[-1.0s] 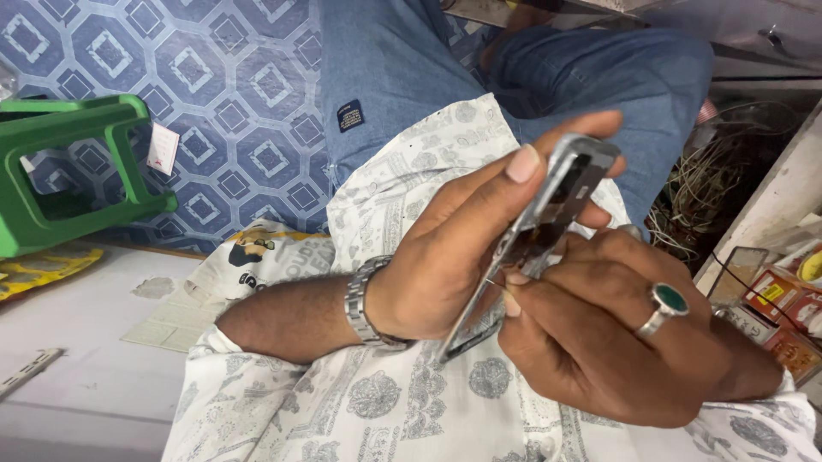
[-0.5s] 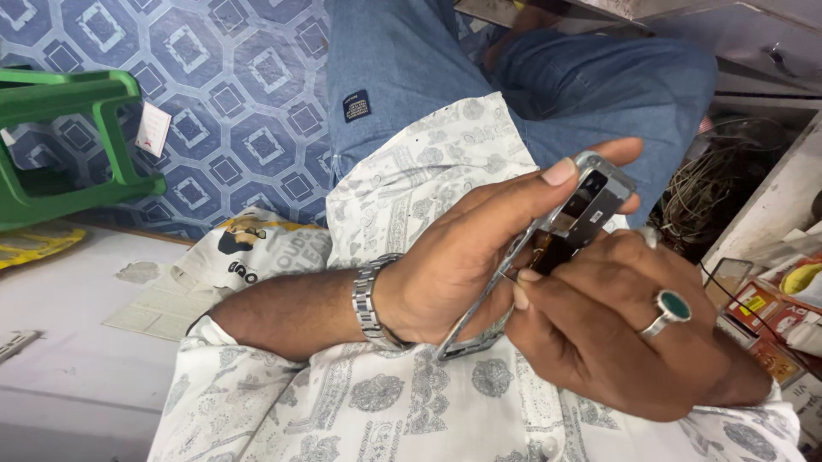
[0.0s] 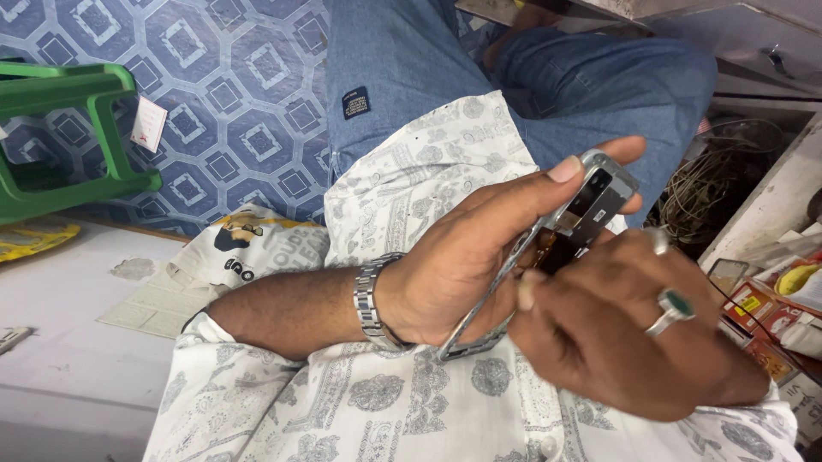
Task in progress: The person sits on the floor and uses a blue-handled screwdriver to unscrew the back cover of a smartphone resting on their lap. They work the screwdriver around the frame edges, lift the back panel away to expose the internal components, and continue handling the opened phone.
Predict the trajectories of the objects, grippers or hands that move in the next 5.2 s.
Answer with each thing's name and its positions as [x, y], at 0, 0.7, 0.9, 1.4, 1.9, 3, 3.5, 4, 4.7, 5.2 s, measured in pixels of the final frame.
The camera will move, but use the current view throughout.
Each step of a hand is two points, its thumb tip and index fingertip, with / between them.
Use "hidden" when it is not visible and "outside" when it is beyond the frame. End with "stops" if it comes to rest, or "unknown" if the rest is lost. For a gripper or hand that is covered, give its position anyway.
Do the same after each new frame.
gray smartphone frame: [542, 252] [540, 247] [541, 242] [545, 214] [549, 209] [554, 214] [557, 215] [552, 213] [549, 216] [553, 221]
thin metal tool: [509, 282] [504, 288] hidden hidden hidden hidden [483, 310] [474, 321] [473, 334] [481, 328]
left hand: [556, 166]/[628, 178] [555, 158]/[627, 154] [544, 164]/[630, 149] [544, 112]/[614, 103] [551, 108]/[616, 104] [555, 110]/[634, 100] [556, 109]/[628, 112] [553, 111]/[628, 109] [549, 114]/[620, 113] [554, 128]/[626, 117]
right hand: [530, 296]/[550, 280] [516, 300]/[530, 295] [497, 317]/[507, 304] [487, 333]/[501, 317] [500, 316]/[506, 307] [487, 329]/[498, 318] [492, 345]/[506, 314] [469, 331]/[484, 313] [486, 351]/[498, 340] [500, 336]/[511, 320]

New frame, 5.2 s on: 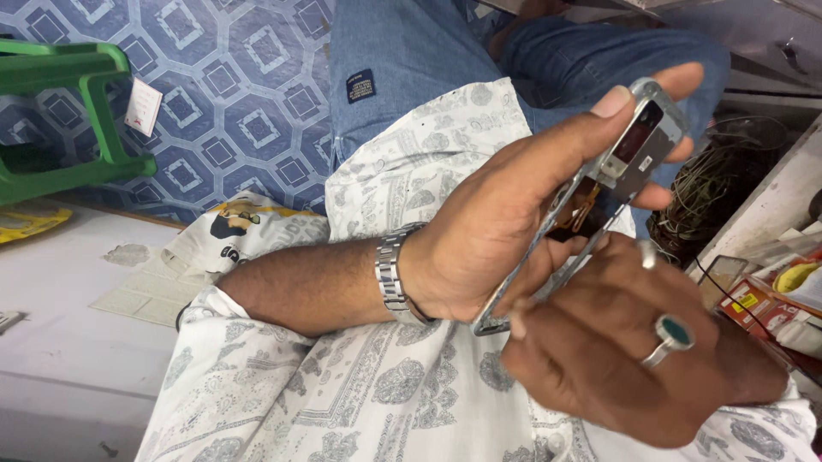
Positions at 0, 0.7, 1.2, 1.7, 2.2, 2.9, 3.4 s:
gray smartphone frame: [579, 208] [583, 215] [591, 213] [689, 289] [707, 320] [711, 316] [720, 333]
thin metal tool: [501, 317] [519, 341] [536, 363] [574, 363] [612, 363] [634, 360] [641, 374]
left hand: [590, 108]/[660, 99] [611, 105]/[672, 98] [616, 97]/[710, 69] [720, 167]/outside [805, 172]/outside outside outside
right hand: [520, 325]/[534, 309] [532, 327]/[539, 313] [516, 348]/[532, 348] [605, 386]/[617, 367] [601, 378]/[642, 385] [632, 382]/[690, 394] [640, 389]/[697, 413]

